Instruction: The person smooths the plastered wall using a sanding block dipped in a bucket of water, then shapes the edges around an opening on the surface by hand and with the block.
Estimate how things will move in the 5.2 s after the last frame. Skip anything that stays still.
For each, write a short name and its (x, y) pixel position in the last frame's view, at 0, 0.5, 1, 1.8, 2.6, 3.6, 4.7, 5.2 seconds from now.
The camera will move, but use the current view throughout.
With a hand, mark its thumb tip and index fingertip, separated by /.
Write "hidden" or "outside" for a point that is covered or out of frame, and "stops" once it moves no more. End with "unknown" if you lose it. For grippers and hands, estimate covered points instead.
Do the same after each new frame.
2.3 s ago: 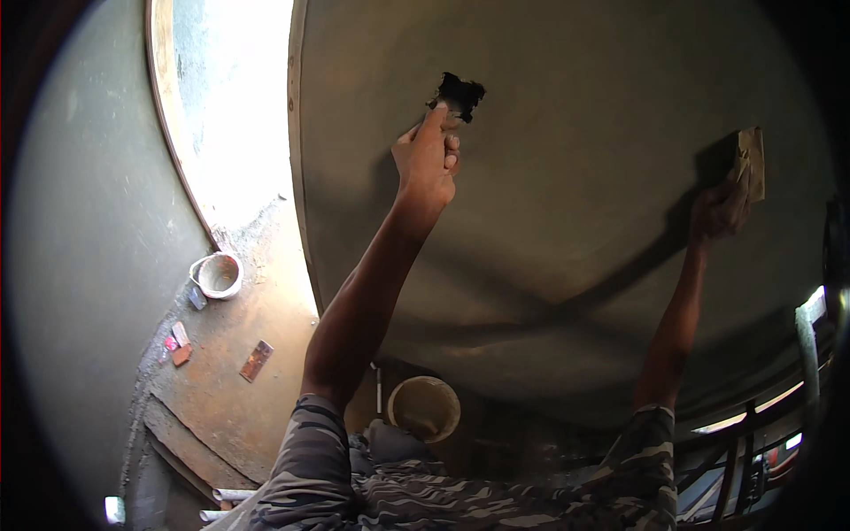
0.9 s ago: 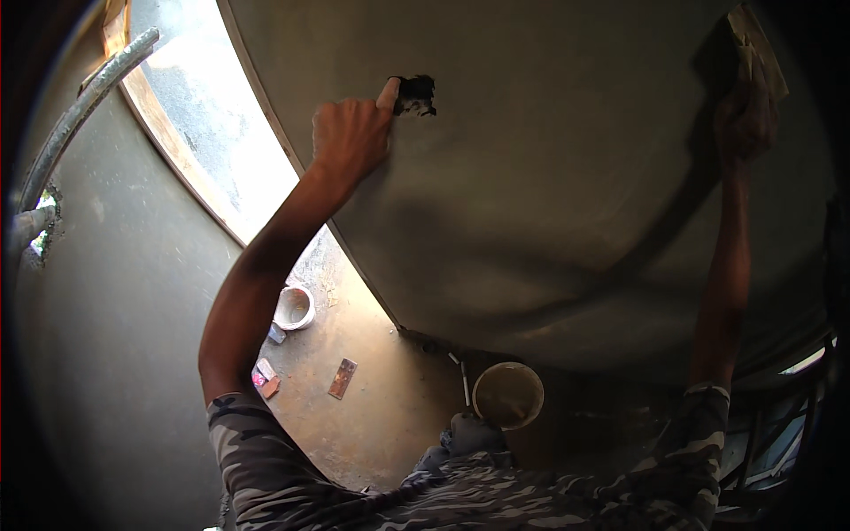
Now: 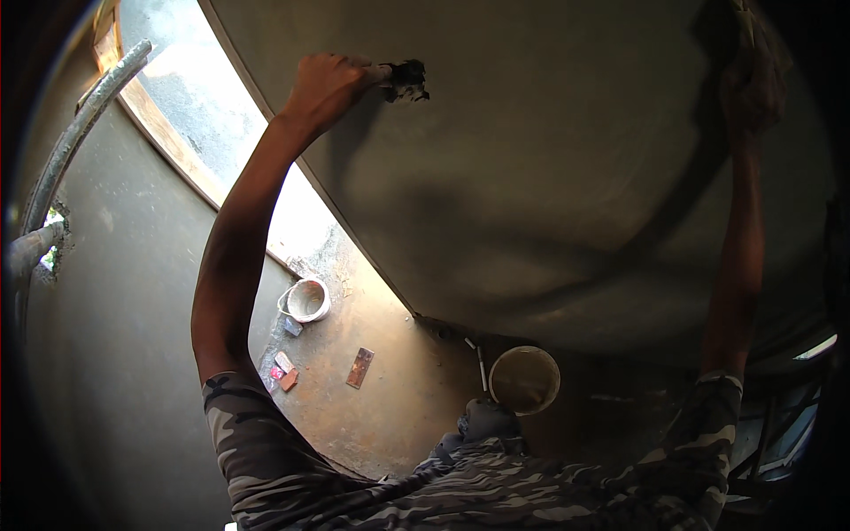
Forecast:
left hand: (362, 78)/(385, 72) (362, 107)/(394, 90) (390, 136)/(389, 95) (377, 129)/(391, 91) (378, 135)/(379, 96) (316, 240)/(315, 201) (407, 141)/(413, 89) (413, 143)/(419, 98)

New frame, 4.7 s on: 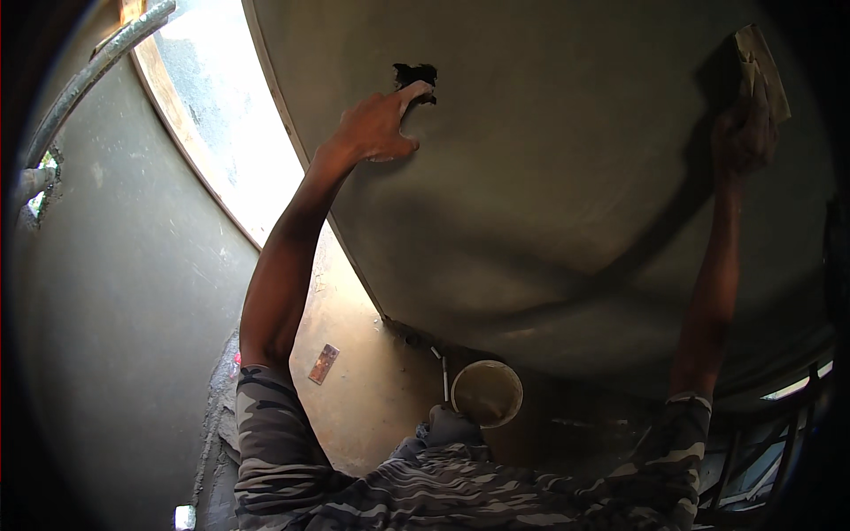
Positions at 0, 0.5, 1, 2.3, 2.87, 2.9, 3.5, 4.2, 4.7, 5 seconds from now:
left hand: (408, 142)/(422, 92) (413, 144)/(425, 102) (413, 134)/(416, 95) (402, 131)/(413, 81) (410, 142)/(403, 94) (407, 142)/(401, 94) (406, 141)/(404, 98) (444, 94)/(433, 90) (440, 94)/(439, 92) (416, 110)/(410, 110)

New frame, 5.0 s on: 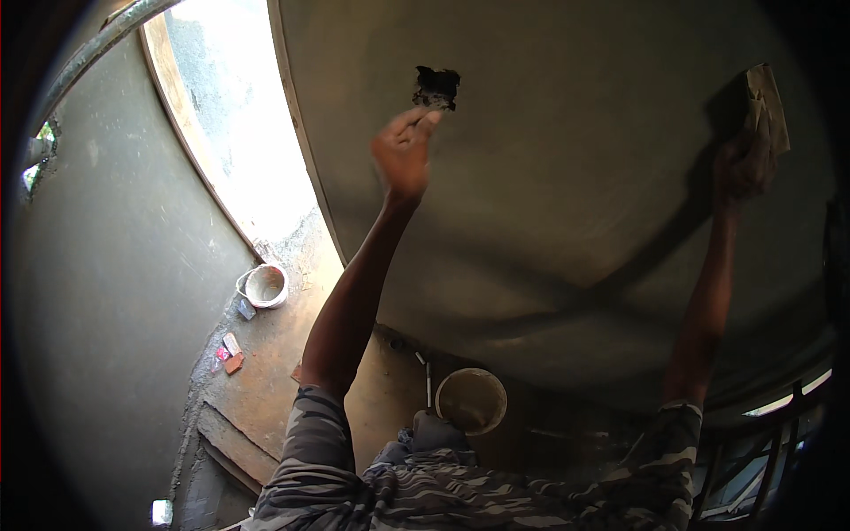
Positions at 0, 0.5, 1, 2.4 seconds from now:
tan sanding block: (766, 108) (774, 113) (673, 48) (566, 171)
left hand: (437, 116)/(430, 116) (330, 393)/(331, 397) (347, 463)/(348, 465) (351, 420)/(349, 420)
right hand: (750, 118)/(761, 106) (756, 124)/(769, 118) (650, 83)/(646, 36) (558, 192)/(542, 165)

